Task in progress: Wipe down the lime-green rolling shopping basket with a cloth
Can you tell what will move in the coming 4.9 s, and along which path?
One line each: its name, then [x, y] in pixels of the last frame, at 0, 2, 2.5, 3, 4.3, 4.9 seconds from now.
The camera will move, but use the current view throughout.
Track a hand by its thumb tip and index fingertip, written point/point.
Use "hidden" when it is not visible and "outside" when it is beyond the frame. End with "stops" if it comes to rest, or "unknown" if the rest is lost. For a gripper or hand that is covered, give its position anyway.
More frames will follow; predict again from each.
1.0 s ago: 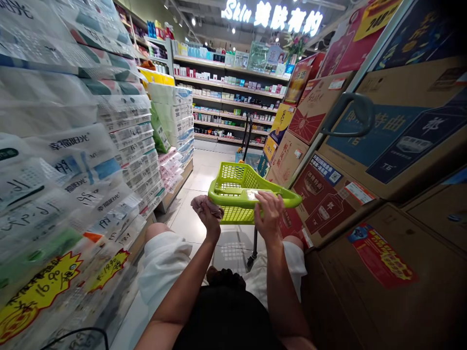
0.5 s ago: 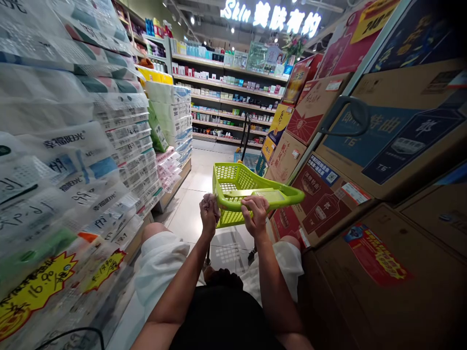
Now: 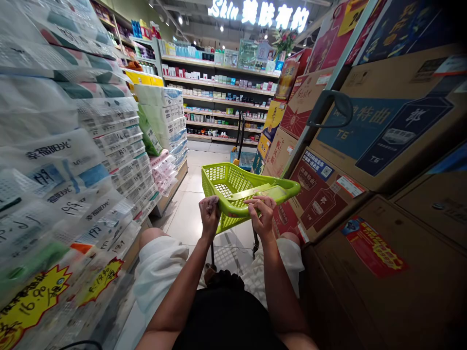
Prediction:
pinkish-grey cloth: [214, 204] [211, 214] [213, 214] [214, 214] [219, 210] [224, 208]
left hand: [216, 199]/[215, 197] [215, 209]/[214, 209] unknown
right hand: [252, 205]/[247, 209] [262, 204]/[257, 209] [258, 200]/[254, 205] [256, 199]/[253, 204] [252, 199]/[250, 204] [257, 204]/[255, 208]

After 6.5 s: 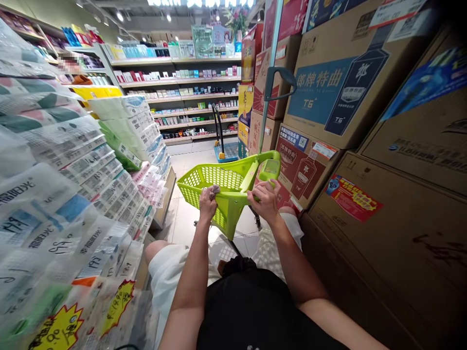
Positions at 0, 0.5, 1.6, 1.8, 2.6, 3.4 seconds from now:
lime-green rolling shopping basket: [225, 193] [224, 193] [218, 198] stops
pinkish-grey cloth: [212, 192] [219, 193] [173, 202] [192, 205] [215, 208] [199, 211]
left hand: [215, 194]/[217, 188] [218, 195]/[222, 190] [175, 204]/[177, 199] [198, 205]/[201, 198] [222, 212]/[222, 202] [204, 216]/[202, 206]
right hand: [249, 191]/[253, 200] [245, 189]/[246, 191] [247, 197]/[239, 195] [246, 198]/[239, 195] [261, 195]/[254, 191] [261, 198]/[254, 192]

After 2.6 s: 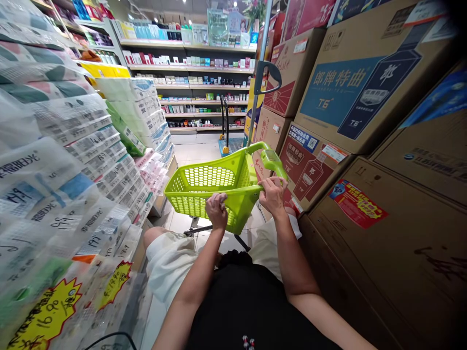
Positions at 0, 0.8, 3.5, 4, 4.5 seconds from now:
pinkish-grey cloth: [217, 200] [200, 201] hidden [207, 208] hidden
left hand: [223, 205]/[223, 195] [204, 207]/[204, 197] unknown

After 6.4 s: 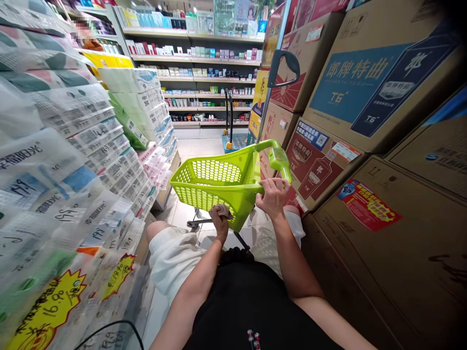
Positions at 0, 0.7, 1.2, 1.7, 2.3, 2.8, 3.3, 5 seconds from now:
pinkish-grey cloth: [222, 212] [225, 198] [235, 198] [246, 200] [226, 211] [219, 198] [215, 183] [190, 209]
left hand: [222, 212]/[221, 209] [227, 202]/[228, 199] [237, 200]/[239, 198] [248, 206]/[248, 206] [229, 212]/[230, 212] [221, 199]/[222, 196] [216, 192]/[218, 187] [195, 214]/[190, 208]

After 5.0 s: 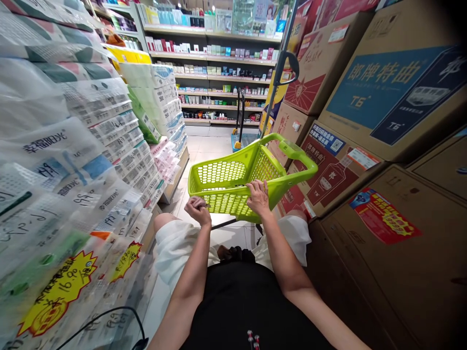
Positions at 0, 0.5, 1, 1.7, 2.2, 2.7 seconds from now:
pinkish-grey cloth: [196, 203] [191, 202] [194, 198] [215, 203] [195, 194] [201, 202]
left hand: [201, 208]/[197, 202] [197, 206]/[189, 199] [199, 205]/[194, 200] [221, 209]/[222, 199] [199, 204]/[194, 194] [202, 205]/[201, 197]

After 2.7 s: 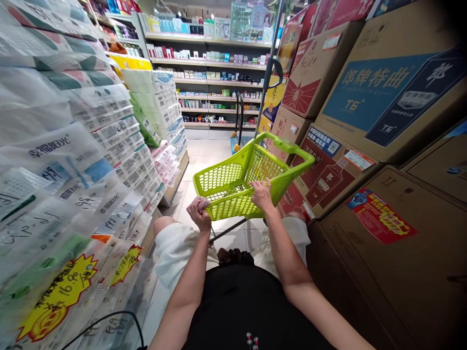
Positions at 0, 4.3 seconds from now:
right hand: [253, 195]/[245, 188] [233, 212]/[224, 202]

